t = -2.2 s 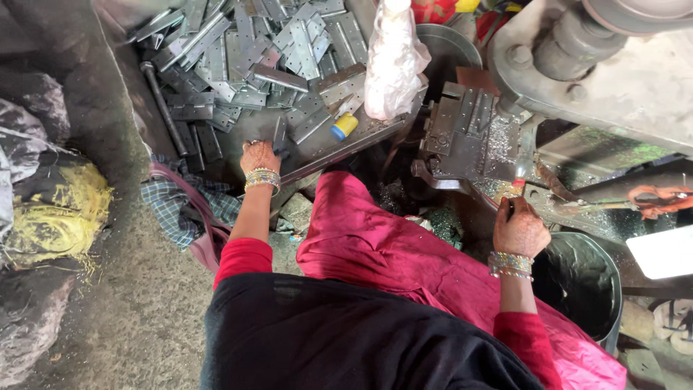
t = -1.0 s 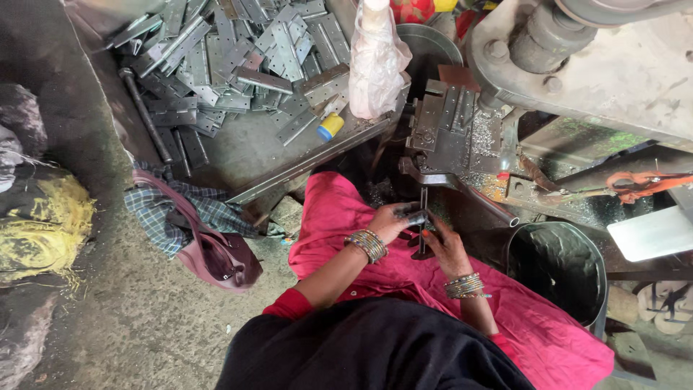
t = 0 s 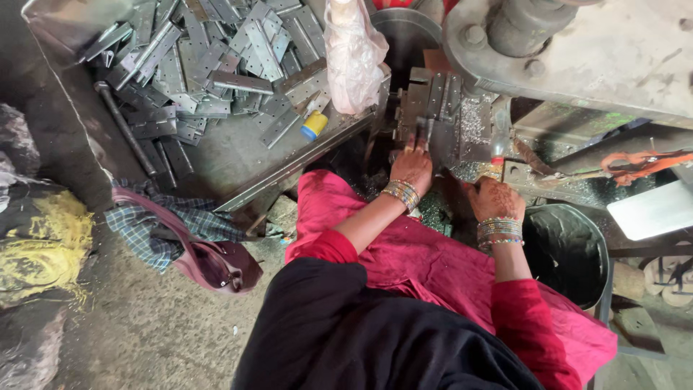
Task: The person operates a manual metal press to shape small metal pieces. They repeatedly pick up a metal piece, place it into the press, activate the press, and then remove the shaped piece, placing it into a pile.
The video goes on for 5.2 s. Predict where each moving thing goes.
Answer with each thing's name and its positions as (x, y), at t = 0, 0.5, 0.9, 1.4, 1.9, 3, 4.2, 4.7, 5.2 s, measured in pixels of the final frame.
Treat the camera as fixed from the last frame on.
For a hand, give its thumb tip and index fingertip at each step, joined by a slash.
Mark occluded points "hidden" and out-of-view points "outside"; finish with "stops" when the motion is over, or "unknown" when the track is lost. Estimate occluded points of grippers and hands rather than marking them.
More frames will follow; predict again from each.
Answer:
steel hinge: (422, 134) (432, 140) (435, 135) (439, 137) (438, 126) (442, 122) (439, 114) (443, 106) (441, 112)
bent metal press lever: (457, 182) (453, 178) (457, 178) (460, 178) (457, 179) (455, 201) (450, 197) (456, 185) (454, 204)
left hand: (425, 160)/(421, 161) (436, 164)/(433, 148) (432, 156)/(430, 144) (432, 164)/(430, 147) (435, 152)/(432, 143) (438, 152)/(434, 143) (429, 152)/(423, 147) (435, 138)/(433, 127) (427, 143)/(423, 140)
right hand: (464, 186)/(480, 187) (458, 184)/(477, 189) (457, 186)/(476, 188) (461, 187)/(479, 193) (457, 191)/(476, 198) (455, 207)/(474, 218) (443, 213)/(458, 223) (448, 201)/(465, 214) (444, 218)/(458, 227)

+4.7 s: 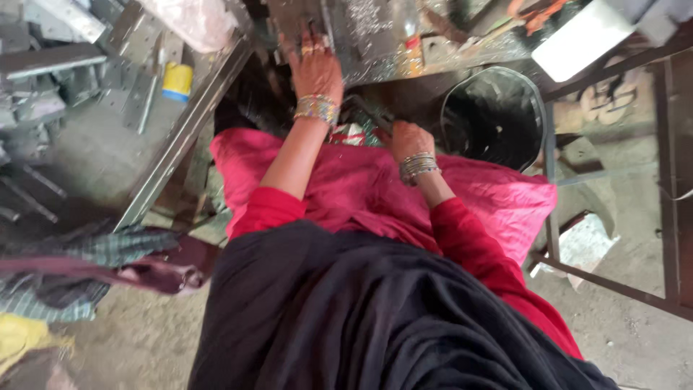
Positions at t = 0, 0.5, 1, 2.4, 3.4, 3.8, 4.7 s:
steel hinge: (321, 22) (322, 31) (321, 19) (327, 37) (327, 57) (314, 36) (307, 4)
bent metal press lever: (371, 114) (380, 131) (372, 133) (371, 105) (376, 130) (373, 131) (379, 133)
left hand: (329, 66)/(322, 53) (322, 76)/(318, 73) (325, 58)/(319, 50) (349, 66)/(344, 65) (336, 87)/(329, 78) (330, 80)/(322, 65) (314, 36)/(306, 27)
right hand: (369, 136)/(393, 141) (375, 151)/(394, 153) (371, 154)/(390, 158) (377, 96)/(396, 100) (384, 147)/(406, 146) (379, 159)/(398, 159) (376, 159)/(397, 158)

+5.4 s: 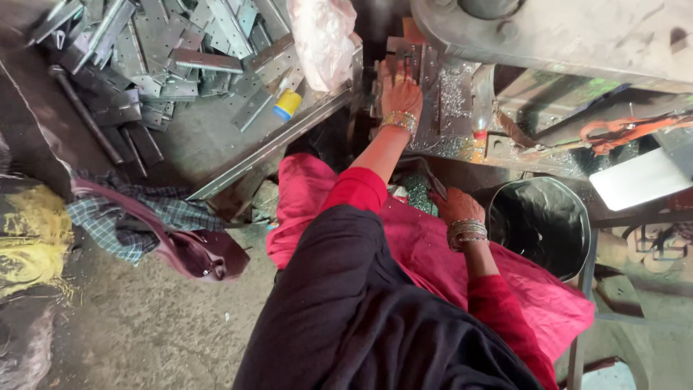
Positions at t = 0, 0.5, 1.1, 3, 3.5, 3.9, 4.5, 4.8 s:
steel hinge: (413, 65) (408, 79) (402, 66) hidden hidden hidden hidden hidden
bent metal press lever: (431, 179) (434, 163) (426, 180) (448, 182) stops
left hand: (416, 91)/(408, 85) (408, 93)/(404, 84) (404, 88)/(399, 77) (332, 202)/(328, 190) (332, 201)/(330, 191) (334, 209)/(332, 196) (342, 189)/(340, 176) (338, 200)/(336, 190)
right hand: (431, 195)/(448, 203) (432, 179)/(451, 185) (423, 191)/(441, 198) unknown

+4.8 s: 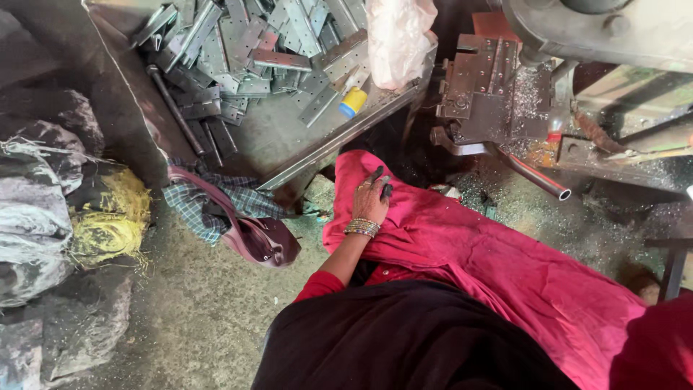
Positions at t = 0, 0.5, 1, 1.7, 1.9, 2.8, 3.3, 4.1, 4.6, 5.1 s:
steel hinge: hidden hidden hidden hidden hidden (235, 124) (241, 139) (286, 137) (297, 137) (297, 137)
bent metal press lever: (522, 166) (493, 156) (494, 154) (490, 152) (491, 151) (493, 156) (490, 155) (495, 161) (496, 161) (501, 162)
left hand: (388, 187)/(387, 177) (388, 187)/(387, 176) (388, 184)/(387, 174) (270, 105)/(243, 91) (238, 102)/(191, 88) (245, 125)/(201, 118) (239, 136)/(212, 123) (273, 133)/(252, 123) (265, 150)/(253, 149) (274, 172)/(264, 150)
right hand: (621, 214)/(643, 210) (505, 162)/(523, 157) (538, 153)/(543, 160) (542, 154)/(544, 158) (542, 154)/(548, 157) (536, 155)/(540, 161) (541, 157)/(540, 160) (537, 158)/(542, 163) stops

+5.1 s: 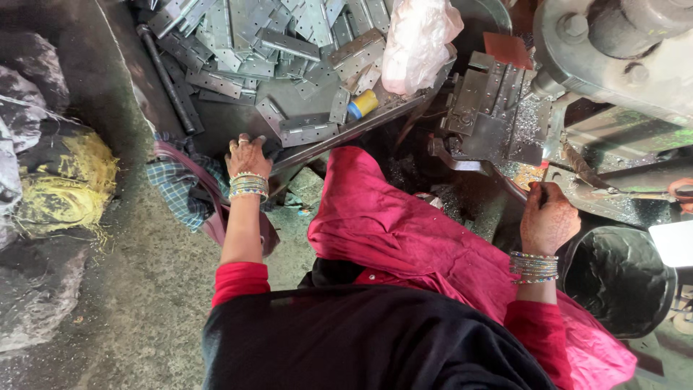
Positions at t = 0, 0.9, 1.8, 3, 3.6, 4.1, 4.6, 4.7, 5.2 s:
steel hinge: (271, 115) (271, 115) (271, 115) (321, 92) (474, 129) (487, 115) (485, 107) (479, 106) (473, 112)
bent metal press lever: (507, 182) (510, 182) (508, 182) (508, 188) (505, 188) (492, 196) (491, 198) (488, 193) (485, 195)
left hand: (270, 160)/(261, 136) (273, 149)/(260, 121) (262, 157)/(260, 141) (319, 106)/(324, 88) (471, 153)/(475, 140) (482, 142)/(482, 125) (480, 137)/(480, 122) (479, 133)/(478, 120) (473, 135)/(468, 129)
right hand: (534, 182)/(538, 188) (537, 185)/(539, 187) (533, 186)/(536, 189) (527, 188)/(530, 191) (513, 195)/(519, 200) (489, 209)/(500, 213) (482, 213)/(492, 217) (484, 207)/(496, 213) (483, 203)/(495, 214)

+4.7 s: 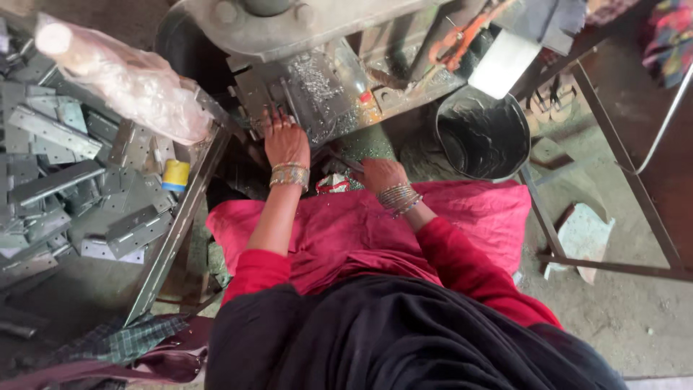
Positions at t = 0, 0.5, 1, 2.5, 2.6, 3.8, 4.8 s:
steel hinge: (281, 102) (284, 108) (280, 110) (265, 81) (258, 75) (293, 113) (280, 111)
bent metal press lever: (346, 161) (344, 165) (339, 172) (335, 161) (338, 176) (331, 154) (326, 156)
left hand: (295, 125)/(287, 116) (296, 128)/(290, 126) (299, 133)/(291, 134) (272, 94)/(263, 84) (271, 92)/(261, 77) (293, 126)/(284, 126) (289, 127)/(279, 113)
right hand: (353, 174)/(366, 170) (347, 174)/(365, 172) (348, 185)/(363, 180) (347, 179)/(363, 179) (348, 186)/(359, 180) (342, 142)/(353, 143) (339, 159)/(355, 158)

